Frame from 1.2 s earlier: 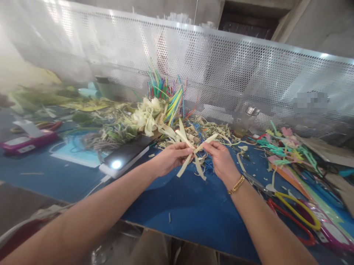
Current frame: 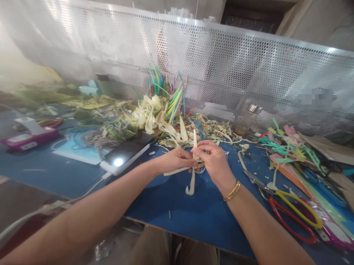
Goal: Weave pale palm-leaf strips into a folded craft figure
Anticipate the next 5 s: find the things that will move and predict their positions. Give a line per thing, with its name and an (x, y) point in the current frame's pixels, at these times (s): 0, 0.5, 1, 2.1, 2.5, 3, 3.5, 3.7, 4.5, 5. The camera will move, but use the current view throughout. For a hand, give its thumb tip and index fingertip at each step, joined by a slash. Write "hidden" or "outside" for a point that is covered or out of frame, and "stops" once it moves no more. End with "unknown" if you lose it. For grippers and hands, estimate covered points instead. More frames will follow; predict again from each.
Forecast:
pale woven palm-leaf strips: (195, 163) (198, 160) (193, 145) (195, 151) (195, 150) (194, 146) (194, 148) (194, 150) stops
left hand: (199, 165)/(200, 172) (201, 160)/(202, 168) (192, 142)/(194, 149) (194, 156)/(189, 160) (194, 155)/(192, 158) (195, 153)/(194, 147) (196, 151)/(193, 150) (197, 152)/(193, 150) (194, 155)/(190, 157) (195, 154)/(192, 154)
right hand: (193, 149)/(193, 152) (198, 145)/(198, 144) (196, 149)/(197, 152) (196, 150)/(198, 157) (196, 150)/(196, 154) (196, 152)/(199, 152) (198, 151)/(198, 153) (198, 150)/(197, 153) (200, 150)/(199, 154) (203, 149)/(203, 153)

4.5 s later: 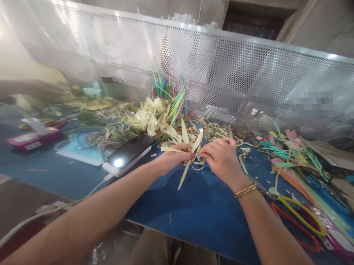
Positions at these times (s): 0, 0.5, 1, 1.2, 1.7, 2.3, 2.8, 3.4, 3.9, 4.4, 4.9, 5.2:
pale woven palm-leaf strips: (192, 154) (194, 153) (195, 150) (196, 149) (196, 151) (197, 152) (198, 148) (204, 145) (196, 147) (195, 149) (192, 153) (192, 154)
left hand: (196, 158)/(192, 159) (197, 156)/(194, 157) (195, 153)/(196, 146) (194, 151)/(197, 145) (195, 150)/(194, 150) (196, 156)/(195, 154) (194, 155)/(193, 161) (192, 158)/(192, 161) (197, 148)/(198, 145) (196, 150)/(196, 151) (195, 155)/(187, 158) (196, 156)/(189, 159)
right hand: (202, 153)/(201, 157) (205, 152)/(205, 156) (206, 152)/(205, 155) (204, 153)/(205, 155) (199, 154)/(199, 152) (199, 156)/(201, 161) (201, 152)/(203, 157) (210, 145)/(211, 149) (195, 153)/(196, 158) (196, 152)/(197, 159) (197, 156)/(198, 160) (198, 155)/(199, 159)

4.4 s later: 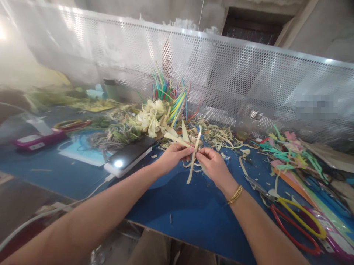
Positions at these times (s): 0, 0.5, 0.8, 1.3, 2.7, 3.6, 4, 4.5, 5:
pale woven palm-leaf strips: (195, 150) (192, 155) (193, 156) (195, 158) (193, 149) stops
left hand: (196, 151)/(196, 153) (196, 156)/(187, 160) (196, 157)/(190, 160) (198, 159)/(197, 164) (196, 149)/(191, 156) (196, 148)/(191, 153) (199, 153)/(195, 151) (196, 149)/(193, 153) (195, 150)/(194, 151)
right hand: (196, 154)/(197, 160) (197, 157)/(198, 161) (198, 157)/(199, 161) (197, 153)/(200, 160) (195, 156)/(194, 164) (196, 154)/(198, 155) (196, 153)/(196, 154) (197, 154)/(196, 154) (194, 157)/(191, 156)

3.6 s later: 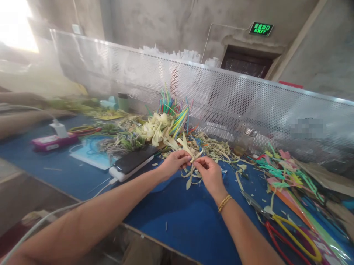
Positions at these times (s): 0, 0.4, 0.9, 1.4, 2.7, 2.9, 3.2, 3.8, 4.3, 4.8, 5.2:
pale woven palm-leaf strips: (192, 160) (193, 160) (193, 159) (192, 160) (193, 162) (193, 162) (194, 160) (191, 159) (193, 163) (203, 164) (202, 168)
left hand: (194, 158)/(190, 163) (196, 163)/(194, 161) (194, 159)/(192, 163) (194, 160)/(192, 161) (192, 169)/(195, 160) (188, 169)/(195, 161) (194, 164)/(194, 159) (191, 158)/(189, 159) (194, 163)/(192, 163) (205, 168)/(201, 164) (203, 171)/(199, 168)
right hand: (194, 163)/(196, 165) (194, 163)/(194, 164) (195, 164)/(194, 164) (192, 167)/(190, 165) (191, 165)/(192, 164) (191, 165)/(191, 163) (193, 163)/(194, 164) (202, 163)/(196, 156) (196, 168)/(193, 166) (204, 166)/(206, 173) (206, 168)/(209, 171)

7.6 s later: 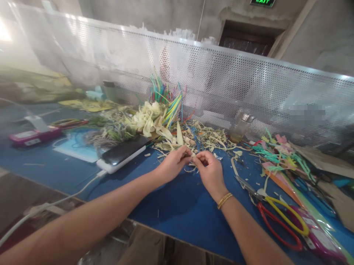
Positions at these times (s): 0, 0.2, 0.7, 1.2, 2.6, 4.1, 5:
pale woven palm-leaf strips: (193, 157) (193, 157) (196, 165) (198, 172) (195, 165) (189, 160) (195, 161)
left hand: (192, 158)/(191, 159) (191, 156)/(190, 156) (195, 167)/(194, 167) (199, 176)/(191, 181) (199, 167)/(199, 171) (192, 162)/(187, 161) (196, 166)/(196, 164)
right hand: (195, 159)/(196, 161) (197, 157)/(197, 159) (196, 159)/(196, 162) (196, 160)/(198, 165) (200, 155)/(201, 160) (197, 164)/(197, 169) (195, 160)/(197, 160)

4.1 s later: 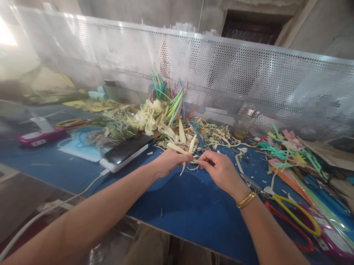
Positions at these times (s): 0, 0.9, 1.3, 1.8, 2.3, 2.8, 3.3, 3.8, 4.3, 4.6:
pale woven palm-leaf strips: (191, 158) (197, 159) (194, 161) (195, 158) (197, 156) (199, 163) (201, 165) (202, 164) (202, 159) (199, 162)
left hand: (195, 160)/(190, 160) (199, 165)/(199, 162) (196, 160)/(193, 162) (194, 153)/(192, 155) (195, 158)/(190, 157) (197, 166)/(193, 168) (198, 164)/(192, 168) (197, 162)/(188, 166) (193, 156)/(192, 161) (197, 161)/(196, 160)
right hand: (200, 163)/(200, 168) (197, 158)/(200, 159) (192, 163)/(198, 165) (197, 159)/(200, 159) (200, 156)/(201, 157) (195, 165)/(194, 160) (196, 168)/(199, 164) (199, 166)/(198, 159) (203, 160)/(202, 157) (199, 164)/(200, 161)

